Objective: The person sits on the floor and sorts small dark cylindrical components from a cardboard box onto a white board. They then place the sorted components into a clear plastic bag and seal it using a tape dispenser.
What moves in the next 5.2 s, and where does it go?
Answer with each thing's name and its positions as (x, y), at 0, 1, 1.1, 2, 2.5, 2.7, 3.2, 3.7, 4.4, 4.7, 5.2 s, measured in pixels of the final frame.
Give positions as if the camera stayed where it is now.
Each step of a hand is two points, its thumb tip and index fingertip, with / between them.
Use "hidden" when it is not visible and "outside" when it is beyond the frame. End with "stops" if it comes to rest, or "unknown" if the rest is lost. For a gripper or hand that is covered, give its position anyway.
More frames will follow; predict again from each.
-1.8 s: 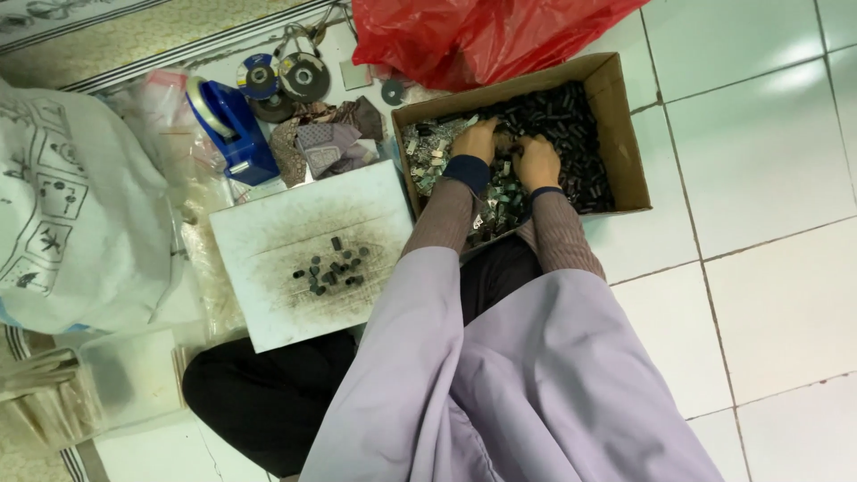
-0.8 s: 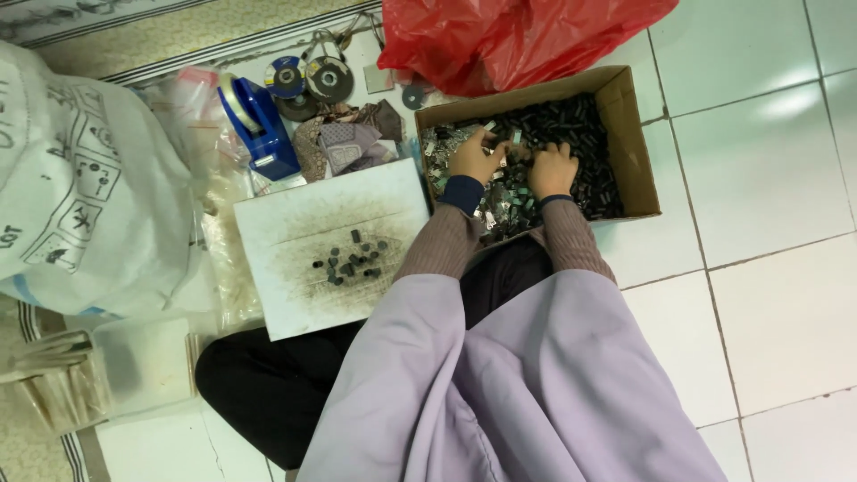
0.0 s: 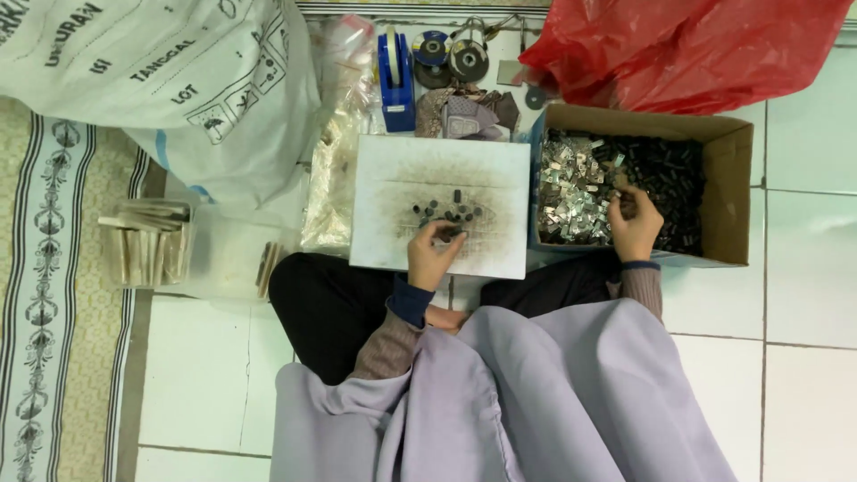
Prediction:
left hand: (462, 233)/(455, 226) (437, 247)/(411, 223) (443, 242)/(418, 220) (596, 167)/(600, 155) (593, 171)/(596, 166) (595, 169)/(600, 166) (602, 160)/(606, 152) (617, 157)/(609, 150) (518, 227)/(516, 217) (403, 208)/(396, 199) (416, 211)/(407, 193)
right hand: (617, 199)/(621, 189) (508, 234)/(507, 219) (542, 225)/(546, 210) (610, 186)/(611, 177) (615, 180)/(615, 176) (614, 178)/(613, 175) (609, 177)/(608, 169) (619, 174)/(620, 169) (640, 198)/(639, 191) (522, 211)/(517, 205) (494, 206)/(498, 191)

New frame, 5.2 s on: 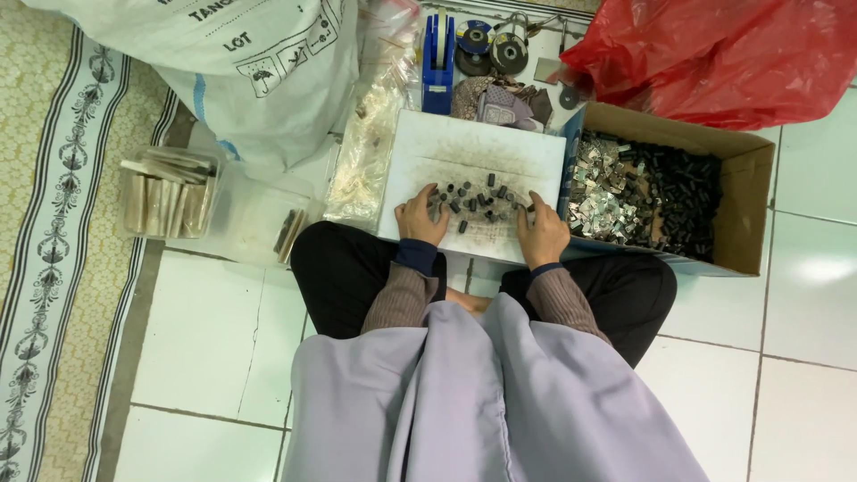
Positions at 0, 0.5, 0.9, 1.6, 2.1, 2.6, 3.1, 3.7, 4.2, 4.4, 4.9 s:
clear plastic bag: hidden hidden hidden hidden hidden (409, 146) (420, 172) (435, 137) (427, 169) (418, 198) (351, 195)
bunch of small dark cylinders: (477, 202) (476, 205) (477, 201) (472, 205) (434, 200) (434, 200) (434, 200) (434, 200) (434, 200) (434, 200) (451, 201)
left hand: (443, 205)/(436, 186) (474, 220)/(442, 192) (476, 218)/(438, 179) (469, 208)/(461, 176) (376, 194)/(373, 182) (382, 174)/(375, 179) (398, 185)/(390, 181) (404, 199)/(405, 200) (399, 208)/(365, 203) (441, 224)/(416, 203) (330, 191)/(329, 185)
right hand: (524, 207)/(530, 193) (492, 221)/(507, 193) (486, 214)/(510, 183) (489, 213)/(506, 184) (406, 186)/(393, 166) (397, 174)/(412, 153) (450, 168)/(437, 159) (482, 133)/(503, 107) (430, 196)/(429, 199) (430, 193)/(446, 210) (480, 203)/(481, 179)

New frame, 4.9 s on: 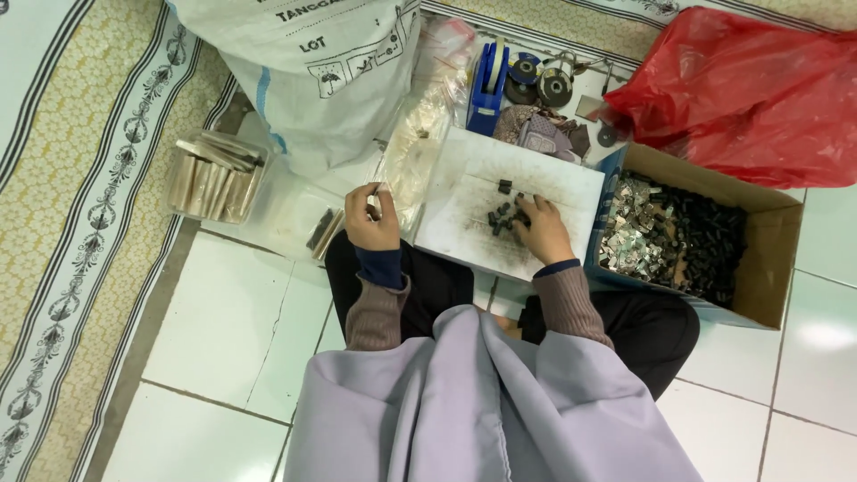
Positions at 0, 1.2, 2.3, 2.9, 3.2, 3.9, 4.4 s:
clear plastic bag: (399, 198) (425, 202) (462, 209) (466, 202) (464, 195) (444, 188) (477, 189)
left hand: (380, 192)/(380, 186) (420, 186)/(417, 188) (470, 186)/(468, 182) (462, 164)/(473, 155) (461, 151)/(464, 157) (442, 159)/(442, 156) (460, 173)/(453, 171)
right hand: (516, 223)/(520, 200) (529, 225)/(527, 209) (490, 198)/(479, 179) (480, 182)/(467, 162) (482, 165)/(467, 148) (532, 198)/(537, 182) (493, 234)/(482, 213)

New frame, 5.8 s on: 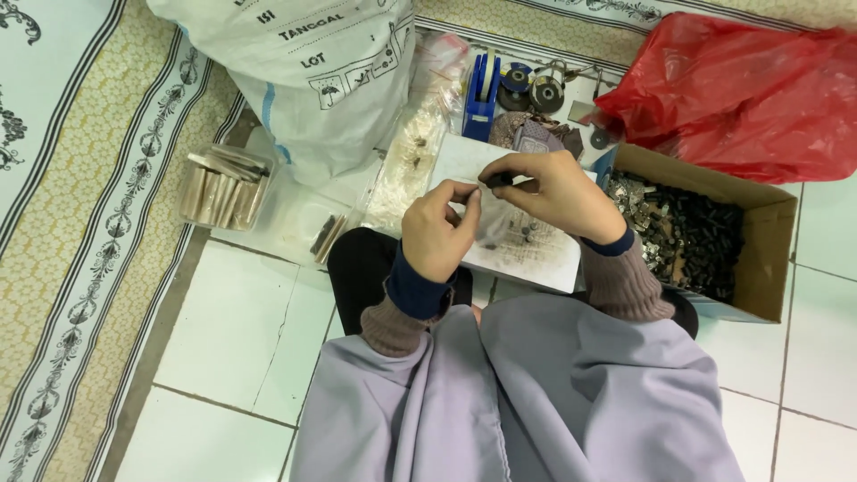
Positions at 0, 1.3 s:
clear plastic bag: (487, 225) (449, 219)
left hand: (473, 195)/(476, 196) (426, 144)/(427, 139)
right hand: (498, 187)/(480, 168) (539, 154)/(550, 123)

